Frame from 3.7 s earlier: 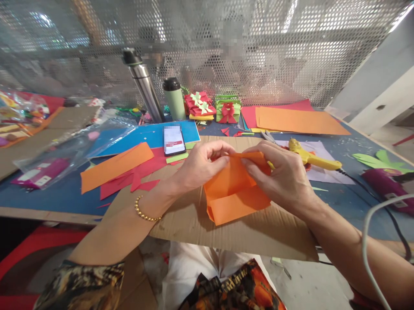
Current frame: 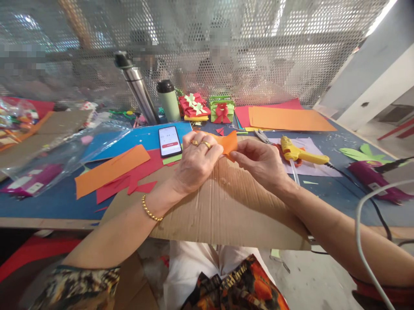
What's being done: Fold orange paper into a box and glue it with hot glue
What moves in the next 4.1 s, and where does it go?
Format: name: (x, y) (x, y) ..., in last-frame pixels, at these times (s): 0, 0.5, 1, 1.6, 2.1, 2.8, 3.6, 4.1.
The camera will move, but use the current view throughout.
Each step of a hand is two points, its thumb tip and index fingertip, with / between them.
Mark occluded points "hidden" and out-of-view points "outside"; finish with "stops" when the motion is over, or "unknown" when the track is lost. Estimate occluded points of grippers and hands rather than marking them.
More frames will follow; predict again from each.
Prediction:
folded orange paper box: (226, 144) (227, 146) (225, 146) (225, 145) (227, 148) (226, 149) (230, 171) (232, 182)
left hand: (226, 153)/(217, 158) (232, 157)/(219, 160) (232, 158)/(223, 160) (231, 156)/(226, 156) (229, 155)/(224, 159) (225, 150)/(223, 151) (233, 156)/(234, 157) (235, 158)/(233, 167)
right hand: (227, 153)/(230, 157) (228, 159)/(231, 158) (229, 157)/(234, 146) (225, 157)/(234, 148) (226, 158)/(233, 149) (244, 142)/(241, 138) (236, 158)/(233, 165) (236, 162)/(234, 173)

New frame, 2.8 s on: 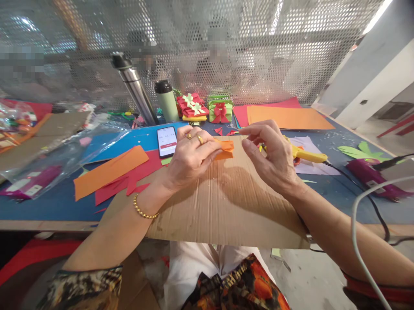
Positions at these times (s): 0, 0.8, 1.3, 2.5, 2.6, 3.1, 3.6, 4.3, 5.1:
folded orange paper box: (224, 149) (227, 171) (229, 182) (228, 184) (226, 180) (219, 140) (227, 162) (222, 175) (224, 179)
left hand: (222, 150)/(221, 151) (230, 156)/(231, 157) (232, 158)/(230, 167) (230, 156)/(227, 164) (229, 154)/(225, 157) (210, 142)/(211, 145) (222, 158)/(224, 133) (213, 161)/(220, 158) (229, 163)/(224, 166)
right hand: (242, 142)/(238, 138) (233, 158)/(230, 165) (233, 162)/(231, 173) (237, 160)/(234, 170) (241, 157)/(235, 165) (252, 128)/(245, 138) (233, 149)/(234, 154) (227, 165)/(241, 169) (226, 161)/(231, 165)

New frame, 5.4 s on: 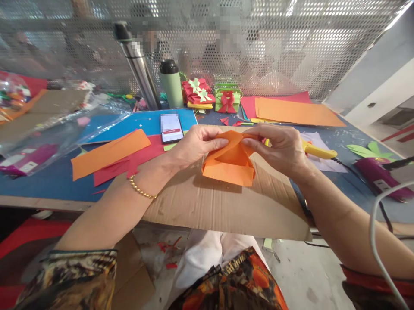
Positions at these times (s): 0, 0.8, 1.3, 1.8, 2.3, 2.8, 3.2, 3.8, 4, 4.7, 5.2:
folded orange paper box: (230, 159) (232, 169) (225, 176) (225, 180) (225, 177) (230, 178) (229, 177) (234, 178) (232, 176) (229, 176) (227, 177)
left hand: (236, 144)/(229, 146) (216, 154)/(221, 149) (210, 156)/(214, 157) unknown
right hand: (241, 140)/(239, 143) (240, 150)/(240, 154) (239, 159)/(242, 162) (235, 162)/(240, 173) (241, 207)/(246, 205) (258, 200)/(257, 218) (245, 195)/(244, 199) (245, 157)/(245, 161) (239, 160)/(241, 165) (244, 172)/(241, 165) (242, 169)/(240, 161)

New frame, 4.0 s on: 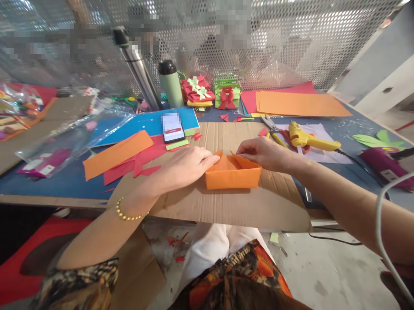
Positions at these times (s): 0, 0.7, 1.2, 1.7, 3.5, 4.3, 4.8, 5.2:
folded orange paper box: (232, 171) (230, 172) (228, 173) (239, 157) (237, 155) (257, 168) (248, 158) (233, 154)
yellow hot glue gun: (309, 140) (309, 140) (309, 140) (309, 140) (299, 136) (325, 111) (320, 91) (313, 62)
left hand: (216, 158)/(203, 172) (215, 164)/(206, 165) (216, 159)/(211, 159) (236, 138)/(235, 137) (238, 133)/(232, 133) (245, 146)/(240, 147) (236, 134)/(234, 139) (229, 123)/(226, 128)
right hand: (239, 155)/(240, 161) (244, 167)/(242, 161) (243, 164)/(240, 157) (256, 142)/(254, 145) (306, 144)/(300, 145) (315, 123)/(309, 124) unknown

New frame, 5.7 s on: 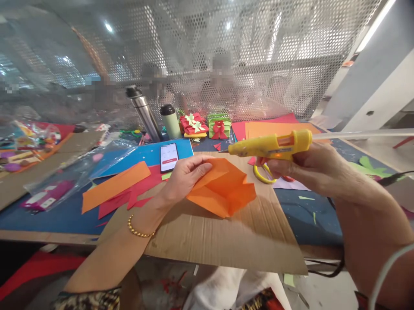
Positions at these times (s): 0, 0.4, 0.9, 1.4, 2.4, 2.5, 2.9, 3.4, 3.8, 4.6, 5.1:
folded orange paper box: (221, 187) (223, 189) (224, 189) (225, 190) (224, 192) (224, 192) (223, 192) (223, 192) (223, 192) (226, 193) (227, 194)
yellow hot glue gun: (275, 146) (267, 154) (267, 155) (269, 163) (271, 175) (270, 176) (268, 178) (271, 178) stops
left hand: (218, 162)/(220, 164) (218, 163)/(222, 165) (215, 167)/(222, 168) (218, 172)/(224, 170) (220, 182)/(227, 170) stops
right hand: (264, 163)/(267, 167) (261, 169)/(269, 172) (262, 169)/(269, 175) (264, 172)/(267, 177) (273, 176)/(279, 184) (272, 178)/(278, 185) (269, 179)/(273, 187) unknown

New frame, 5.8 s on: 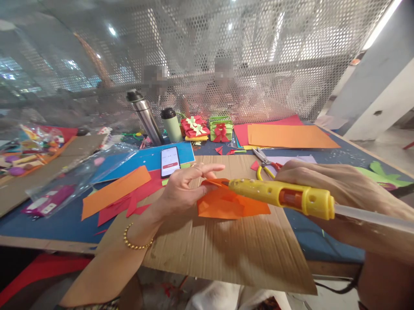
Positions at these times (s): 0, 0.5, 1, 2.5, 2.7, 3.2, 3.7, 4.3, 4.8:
folded orange paper box: (230, 202) (231, 201) (227, 200) (222, 190) (224, 190) (232, 191) (231, 188) (228, 184) (223, 188)
yellow hot glue gun: (283, 195) (280, 196) (276, 197) (286, 145) (283, 140) (263, 151) (256, 154) (262, 151) (255, 160)
left hand: (216, 184)/(224, 168) (218, 186)/(228, 170) (219, 185)/(233, 172) (214, 171)/(212, 172) (213, 169)/(210, 170) (216, 171)/(214, 168) (215, 168)/(206, 159) (211, 168)/(206, 161) (229, 190)/(219, 166)
right hand: (292, 195)/(298, 208) (291, 196)/(294, 210) (292, 207)/(292, 208) (269, 165)/(276, 170) (263, 158)/(269, 163) (250, 168)/(244, 160) (245, 172)/(247, 169) (241, 168)/(251, 171) (237, 176)/(242, 178)

